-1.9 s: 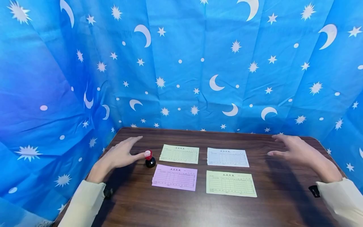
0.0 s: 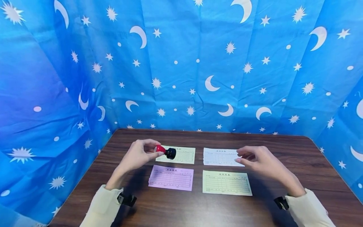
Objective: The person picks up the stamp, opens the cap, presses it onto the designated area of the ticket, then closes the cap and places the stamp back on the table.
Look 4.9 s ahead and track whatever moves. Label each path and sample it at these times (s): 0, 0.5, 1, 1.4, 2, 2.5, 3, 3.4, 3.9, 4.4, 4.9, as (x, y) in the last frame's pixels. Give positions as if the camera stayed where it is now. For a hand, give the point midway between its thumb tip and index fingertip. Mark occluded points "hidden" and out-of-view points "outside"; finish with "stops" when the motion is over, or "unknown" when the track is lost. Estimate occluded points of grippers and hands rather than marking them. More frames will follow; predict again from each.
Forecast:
red and black stamp: (166, 152) (181, 153) (193, 156) (197, 157) (198, 158) (198, 160) (199, 158) (200, 160) (199, 162) (198, 163) (197, 165)
left hand: (155, 150) (169, 152) (179, 155) (184, 155) (185, 157) (186, 159) (186, 157) (187, 159) (187, 160) (186, 162) (184, 163)
right hand: (227, 157) (213, 157) (204, 158) (200, 158) (199, 158) (198, 159) (198, 157) (199, 158) (199, 160) (198, 162) (197, 164)

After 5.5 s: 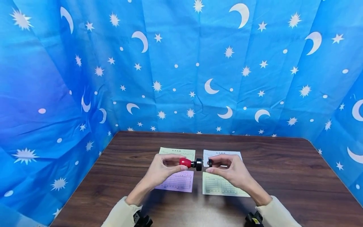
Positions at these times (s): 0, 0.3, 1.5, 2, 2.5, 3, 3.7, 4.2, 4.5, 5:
red and black stamp: (191, 163) (188, 162) (161, 149) (154, 146) (144, 146) (129, 149) (120, 152) (119, 154) stops
round black stamp cap: (210, 163) (210, 162) (190, 160) (172, 160) (161, 160) (156, 159) (147, 165) (144, 165) stops
left hand: (179, 162) (176, 162) (149, 149) (142, 146) (133, 146) (117, 149) (109, 152) stops
right hand: (200, 164) (199, 164) (179, 161) (163, 161) (152, 160) (146, 159) (139, 166) (135, 165) stops

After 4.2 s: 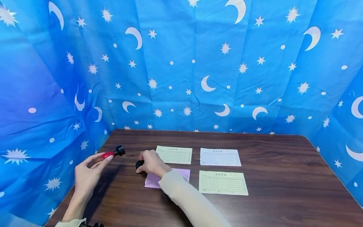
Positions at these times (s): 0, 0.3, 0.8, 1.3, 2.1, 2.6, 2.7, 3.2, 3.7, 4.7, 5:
red and black stamp: (114, 153) (113, 153) (113, 154) (113, 155) (116, 155) (117, 156) (118, 156) (120, 156) (122, 156) (137, 157) (146, 153)
left hand: (103, 154) (102, 154) (102, 154) (102, 156) (105, 155) (106, 156) (106, 156) (108, 156) (110, 156) (126, 155) (135, 152)
right hand: (131, 164) (131, 163) (130, 166) (128, 165) (139, 157) (150, 154) (152, 154) (168, 152) (178, 155) stops

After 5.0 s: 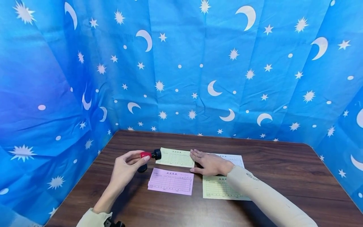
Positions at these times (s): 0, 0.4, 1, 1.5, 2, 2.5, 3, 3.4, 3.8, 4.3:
red and black stamp: (151, 154) (164, 152) (178, 153) (182, 154) (186, 154) stops
left hand: (140, 153) (154, 149) (171, 146) (177, 148) (181, 149) (183, 150) stops

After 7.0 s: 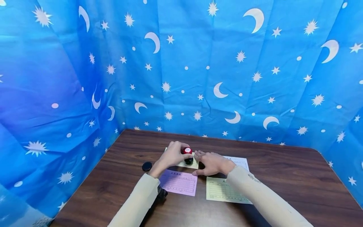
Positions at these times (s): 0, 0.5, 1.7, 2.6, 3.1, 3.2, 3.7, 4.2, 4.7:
red and black stamp: (188, 155) (179, 156) (175, 161) (180, 164) (182, 164) (182, 164) (184, 164) (188, 164) (197, 159)
left hand: (184, 153) (176, 152) (171, 156) (176, 159) (177, 158) (178, 158) (180, 159) (183, 158) (192, 155)
right hand: (185, 163) (185, 163) (207, 160) (234, 167) stops

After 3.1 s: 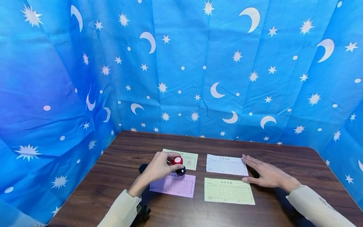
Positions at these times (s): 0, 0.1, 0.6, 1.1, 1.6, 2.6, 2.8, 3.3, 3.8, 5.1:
red and black stamp: (179, 165) (179, 165) (182, 166) (185, 165) (194, 160) (220, 159) (224, 158) (232, 157) (237, 160) (242, 164)
left hand: (174, 160) (175, 160) (177, 160) (181, 159) (190, 156) (216, 156) (219, 154) (226, 153) (233, 156) (237, 160)

